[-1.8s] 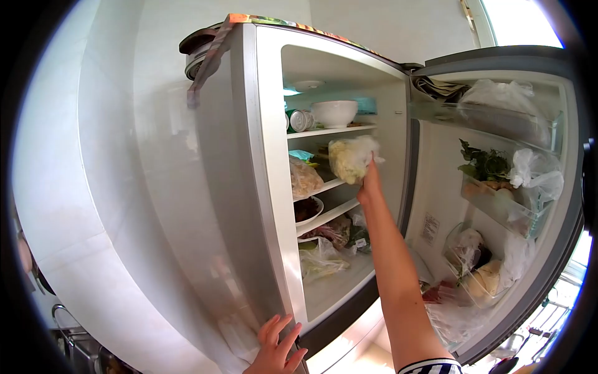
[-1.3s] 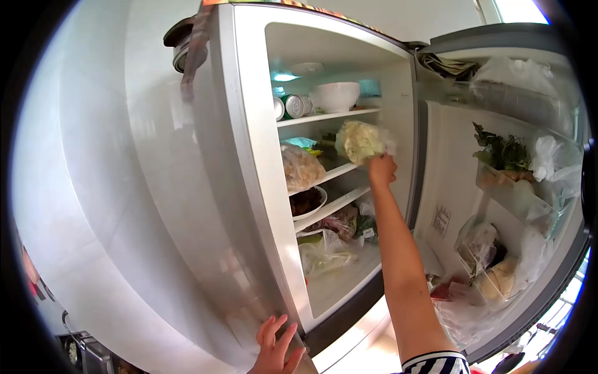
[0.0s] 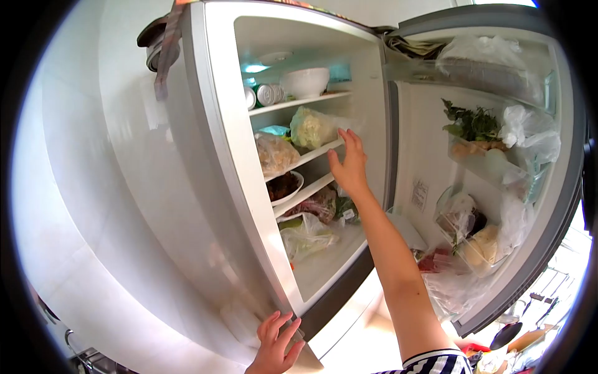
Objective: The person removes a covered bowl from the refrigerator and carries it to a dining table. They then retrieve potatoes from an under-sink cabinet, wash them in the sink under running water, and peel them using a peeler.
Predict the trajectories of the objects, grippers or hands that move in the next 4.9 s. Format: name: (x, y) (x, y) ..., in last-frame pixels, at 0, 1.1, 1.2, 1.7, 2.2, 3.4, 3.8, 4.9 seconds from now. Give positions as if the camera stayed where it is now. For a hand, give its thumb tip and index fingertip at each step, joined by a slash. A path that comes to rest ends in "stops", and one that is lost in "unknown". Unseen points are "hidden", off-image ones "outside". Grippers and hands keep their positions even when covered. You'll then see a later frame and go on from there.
white bowl covered with plastic wrap: (305, 82) (303, 82) (305, 80) (325, 78) (346, 219) hidden hidden hidden
left hand: (301, 345)/(298, 326) (287, 349)/(282, 333) (286, 349)/(281, 333) (270, 358)/(268, 342) outside/(254, 354) unknown
right hand: (332, 152)/(343, 131) (298, 91)/(322, 66) (299, 89)/(324, 65) (317, 91)/(355, 58) (335, 270)/(400, 221) unknown

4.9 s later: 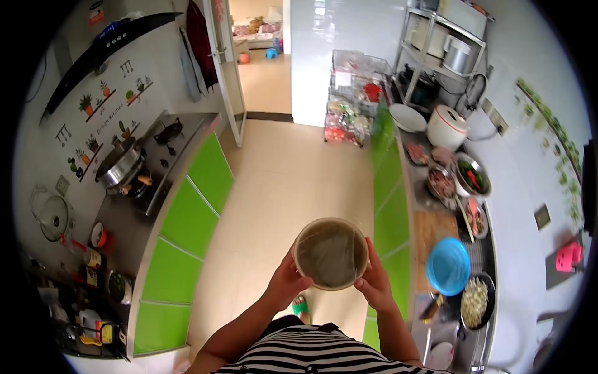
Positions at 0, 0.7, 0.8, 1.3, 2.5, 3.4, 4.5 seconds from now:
white bowl covered with plastic wrap: (331, 253) (286, 79) (281, 70) (261, 50) (267, 25) (290, 22) (322, 27)
left hand: (312, 281)/(304, 244) (280, 97)/(274, 97) (274, 84)/(268, 86) (259, 60)/(254, 62) (263, 28)/(265, 30) (285, 24)/(288, 26) (318, 28)/(323, 30)
right hand: (356, 279)/(370, 238) (302, 92)/(302, 82) (295, 80)/(295, 76) (271, 55)/(273, 52) (271, 29)/(276, 28) (291, 24)/(296, 25) (319, 28)/(325, 30)

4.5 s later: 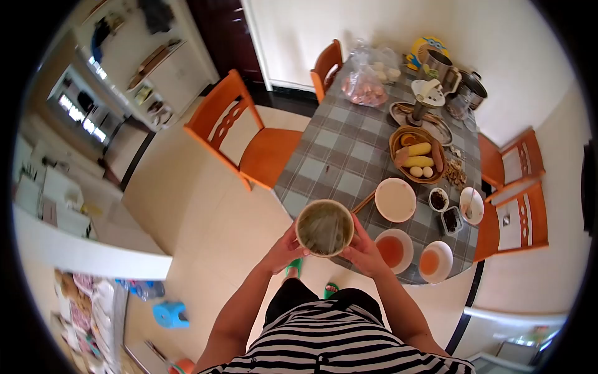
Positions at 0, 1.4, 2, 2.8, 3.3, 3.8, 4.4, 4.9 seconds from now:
white bowl covered with plastic wrap: (324, 228) (343, 209) hidden hidden hidden hidden hidden hidden
left hand: (311, 252)/(303, 217) (353, 227)/(353, 228) (476, 350)/(475, 350) (526, 360)/(527, 358) (545, 326)/(546, 322) unknown
right hand: (345, 251)/(352, 217) (386, 296)/(379, 292) outside unknown

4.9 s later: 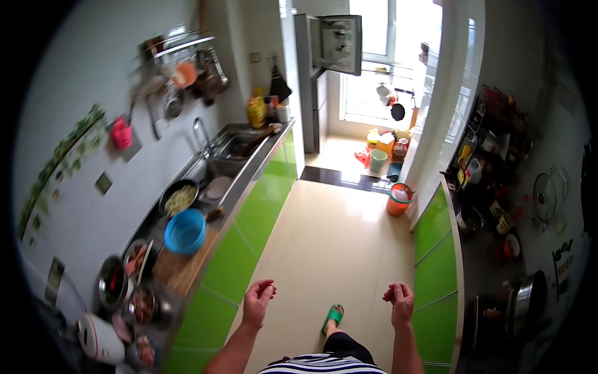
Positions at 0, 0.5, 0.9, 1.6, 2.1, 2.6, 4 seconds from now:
gray refrigerator door: (339, 44) (339, 44) (339, 44) (339, 44) (339, 44) (345, 44) (308, 72)
left hand: (271, 288)/(272, 282) (286, 179)/(285, 177) (292, 133)/(292, 132) (315, 98)/(315, 98) (318, 86)/(318, 86) (323, 87)/(322, 87) (329, 99)/(327, 100)
right hand: (398, 284)/(391, 286) (367, 162)/(363, 166) (357, 126)/(354, 128) (355, 90)/(354, 92) (356, 75)/(354, 76) (362, 70)/(363, 71) (318, 92)/(318, 87)

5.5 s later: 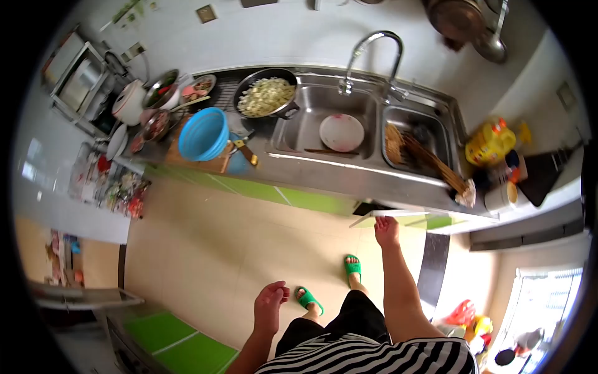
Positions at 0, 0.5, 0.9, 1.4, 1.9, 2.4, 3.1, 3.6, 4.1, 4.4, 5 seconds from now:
green cabinet door with metal frame: (397, 219) (413, 251) (427, 252) (432, 250) stops
smooth oblong potato: hidden hidden hidden hidden hidden hidden (393, 216) (358, 234) (359, 236) (356, 238) (350, 241)
left hand: (280, 291)/(282, 284) (296, 294)/(301, 288) (311, 295)/(314, 290) (344, 259)/(345, 255) (344, 234)/(346, 230) (344, 242)/(346, 238) (367, 233)/(369, 230) (357, 230)/(361, 230) (358, 233)/(361, 231) (355, 235)/(358, 233) (350, 239)/(352, 237)
right hand: (386, 216)/(384, 215) (417, 285)/(421, 286) (434, 285)/(447, 274) (365, 210)/(376, 198) (360, 204)/(363, 199) (401, 201)/(415, 200) (386, 220)/(400, 208) (385, 212)/(387, 206) (390, 206)/(391, 200) (389, 203)/(388, 196) (393, 197)/(393, 192)

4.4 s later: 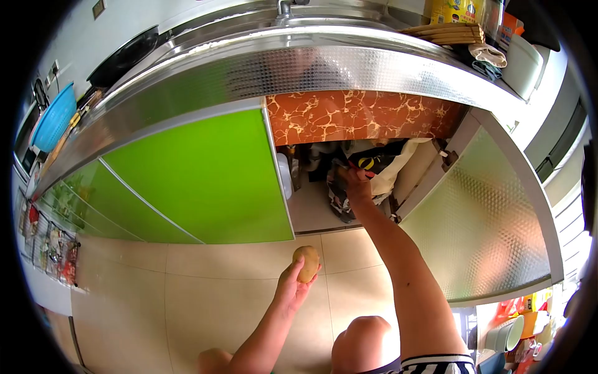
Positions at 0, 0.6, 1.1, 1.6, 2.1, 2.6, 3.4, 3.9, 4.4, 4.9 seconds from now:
smooth oblong potato: (306, 264) (296, 275) (300, 274) (296, 272) (299, 269) (302, 254) (280, 263) (272, 266) stops
darker potato with sprouts: hidden hidden hidden (362, 197) (367, 208) (324, 252) (305, 263) (297, 264) (291, 267) (293, 269)
left hand: (300, 257)/(308, 253) (292, 270)/(300, 265) (298, 271)/(305, 265) (287, 267)/(302, 263) (287, 262)/(306, 260) (289, 249)/(317, 244) (266, 258)/(292, 254) (258, 261)/(283, 257) stops
right hand: (353, 189)/(348, 179) (357, 180)/(354, 171) (363, 194)/(362, 189) (371, 207)/(363, 193) (370, 225)/(376, 203) (331, 271)/(334, 253) (344, 183)/(338, 175) (336, 173)/(335, 168) (340, 176)/(340, 171) (324, 219)/(328, 190)

